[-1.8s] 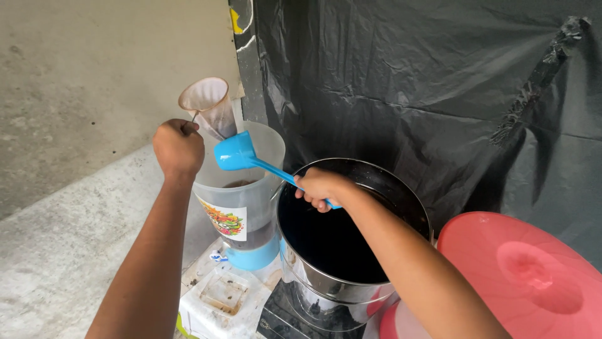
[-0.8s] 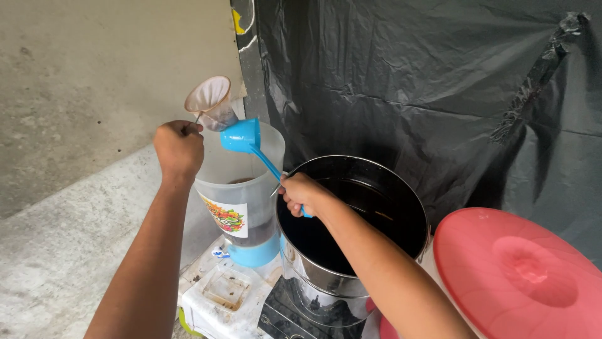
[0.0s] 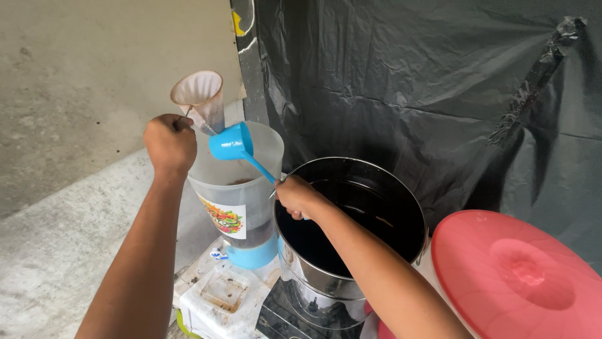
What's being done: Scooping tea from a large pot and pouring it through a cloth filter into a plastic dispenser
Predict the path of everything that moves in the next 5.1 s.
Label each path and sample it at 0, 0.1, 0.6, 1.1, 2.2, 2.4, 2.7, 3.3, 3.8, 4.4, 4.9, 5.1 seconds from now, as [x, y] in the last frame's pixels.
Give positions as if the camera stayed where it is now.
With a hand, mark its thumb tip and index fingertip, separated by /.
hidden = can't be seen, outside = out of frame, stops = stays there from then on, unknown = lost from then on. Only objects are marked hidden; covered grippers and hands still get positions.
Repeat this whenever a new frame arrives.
blue plastic ladle: [235, 144] [235, 146] [226, 156] [237, 145] [246, 150] [251, 148] [253, 140] [258, 139] [240, 152] [226, 150] [239, 143] [242, 142]
cloth filter with wire handle: [201, 99] [200, 98] [204, 99] [217, 102] [214, 119] [216, 122] [215, 125] [217, 128] [205, 105] [202, 102] [210, 95] [210, 101]
left hand: [177, 124]/[188, 124] [176, 122]/[187, 121] [183, 120]/[194, 120] [184, 125]/[194, 124] [184, 142]/[191, 142] [186, 145]/[194, 145] [187, 149]/[194, 149] [193, 144]/[200, 146] [185, 127]/[191, 127] [185, 126]/[191, 128] [185, 123]/[193, 122] [186, 129]/[192, 127]
right hand: [277, 180]/[276, 194] [277, 181]/[276, 197] [265, 194]/[262, 207] [264, 182]/[258, 195] [277, 179]/[275, 195] [279, 181]/[280, 193] [284, 183]/[285, 190] [293, 178]/[301, 187] [286, 185]/[293, 200] [267, 187]/[264, 201] [268, 180]/[265, 192] [271, 179]/[268, 192]

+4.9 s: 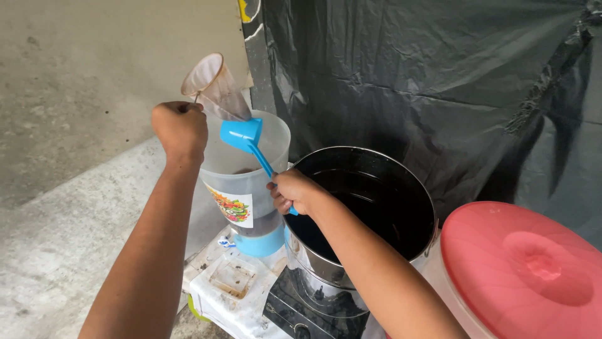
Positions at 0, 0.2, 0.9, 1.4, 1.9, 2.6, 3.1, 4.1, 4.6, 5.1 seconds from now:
blue plastic ladle: [244, 136] [246, 135] [254, 132] [256, 133] [256, 128] [256, 124] [257, 122] [269, 122] [270, 129] [276, 127]
cloth filter with wire handle: [214, 87] [214, 92] [212, 111] [220, 118] [228, 119] [229, 120] [232, 119] [233, 116] [215, 109] [208, 116]
left hand: [189, 115]/[197, 114] [190, 122]/[196, 119] [189, 139]/[196, 138] [198, 141]/[206, 140] [210, 143]/[216, 143] [213, 145]/[221, 144] [215, 143]/[220, 143] [209, 140]/[215, 139] [191, 135]/[200, 133] [184, 140]/[191, 138]
right hand: [273, 173]/[270, 186] [276, 172]/[273, 185] [283, 171]/[281, 186] [286, 174]/[285, 188] [288, 174]/[287, 189] [292, 171]/[288, 187] [296, 170]/[292, 185] [306, 171]/[301, 186] [312, 173]/[319, 181] [322, 168]/[331, 173]

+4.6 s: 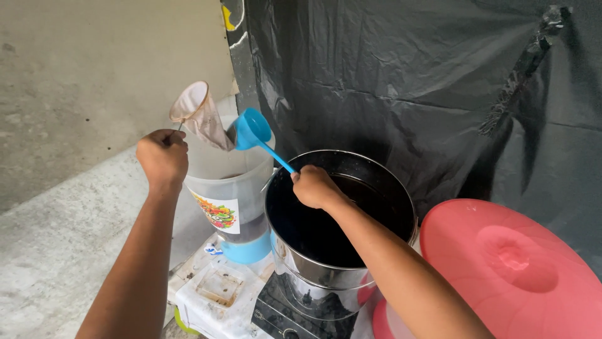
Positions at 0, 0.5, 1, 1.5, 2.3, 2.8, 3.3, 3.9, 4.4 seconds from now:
blue plastic ladle: [253, 132] [259, 130] [268, 130] [312, 170] [326, 195] [325, 203] [323, 215] [330, 204] [336, 196]
cloth filter with wire handle: [198, 113] [192, 120] [203, 127] [215, 144] [223, 150] stops
left hand: [174, 139]/[183, 137] [166, 144]/[174, 142] [178, 152]/[186, 151] [187, 163]/[198, 161] [201, 169]/[204, 172] [202, 173]/[204, 176] [203, 173]/[203, 177] [198, 180]/[202, 182] [199, 172]/[202, 180]
right hand: [295, 174]/[303, 182] [305, 169]/[315, 174] [333, 162]/[339, 164] [412, 176]/[416, 180] [417, 199]/[416, 192] [413, 205]/[414, 198] [406, 215]/[407, 205] [415, 192]/[416, 195] [422, 182]/[424, 180]

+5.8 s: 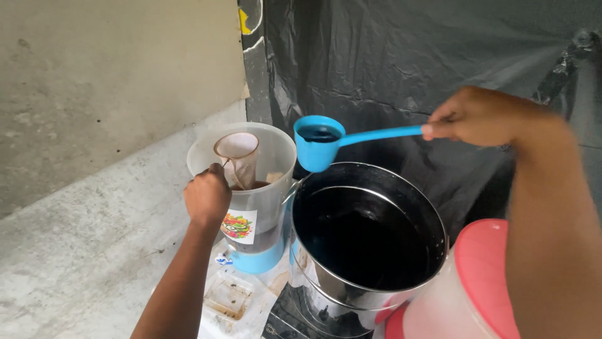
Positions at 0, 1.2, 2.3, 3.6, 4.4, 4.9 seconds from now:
blue plastic ladle: [323, 143] [260, 126] [259, 130] [289, 113] [289, 145] [289, 150]
left hand: [212, 188]/[216, 183] [222, 180]/[221, 182] [222, 178]/[222, 181] [221, 176]/[220, 178] stops
right hand: [427, 131]/[429, 140] [314, 144]/[323, 145] [325, 147]/[321, 143] [358, 155]/[358, 168] [357, 175]/[361, 180] [361, 181]/[362, 184]

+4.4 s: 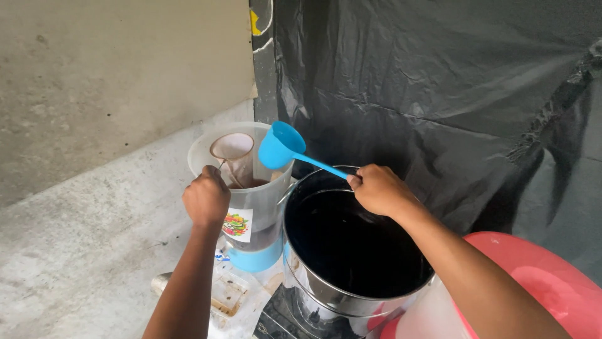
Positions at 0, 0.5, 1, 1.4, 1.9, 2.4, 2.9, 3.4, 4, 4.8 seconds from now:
blue plastic ladle: [283, 147] [283, 151] [290, 141] [272, 156] [243, 168] [235, 173] [246, 170] [256, 169] [243, 168] [259, 165]
cloth filter with wire handle: [235, 156] [236, 156] [234, 154] [231, 129] [232, 113] [227, 111] [228, 112] [222, 110] [229, 115] [231, 124]
left hand: [215, 175]/[213, 179] [215, 176]/[214, 179] [215, 173]/[213, 177] [208, 150]/[208, 151] [207, 131]/[211, 132] [203, 128]/[207, 129] [203, 127]/[208, 131] [198, 124]/[201, 127] [202, 129]/[207, 131] [197, 142]/[199, 144]
right hand: [349, 179]/[354, 185] [352, 186]/[355, 189] [355, 179]/[359, 184] [345, 181]/[348, 199] [305, 189]/[307, 207] [295, 178]/[298, 195] [301, 177]/[303, 183] [293, 166]/[288, 175] [298, 173]/[297, 180] [307, 165]/[308, 166]

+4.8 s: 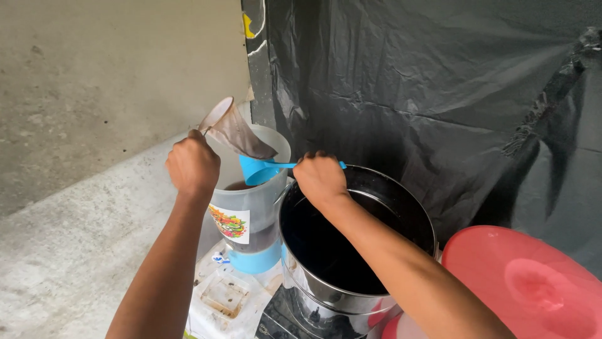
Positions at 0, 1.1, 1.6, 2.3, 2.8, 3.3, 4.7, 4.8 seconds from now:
blue plastic ladle: [261, 169] [263, 166] [262, 159] [265, 155] [266, 152] [267, 156] [254, 163] [251, 165]
cloth filter with wire handle: [230, 129] [237, 155] [237, 151] [239, 149] [239, 149] [238, 151] [232, 151] [233, 152]
left hand: [198, 148]/[199, 150] [214, 180]/[214, 182] [213, 179]/[216, 182] [216, 176]/[217, 179] [220, 178]/[220, 181] [215, 179]/[216, 181] [214, 181]/[214, 183] [217, 184]/[218, 187]
right hand: [308, 167]/[309, 168] [305, 165]/[305, 167] [307, 159]/[309, 162] [306, 155]/[308, 156] [307, 158]/[306, 152] [309, 157]/[310, 156] [298, 167]/[301, 166] [292, 168]/[295, 168]

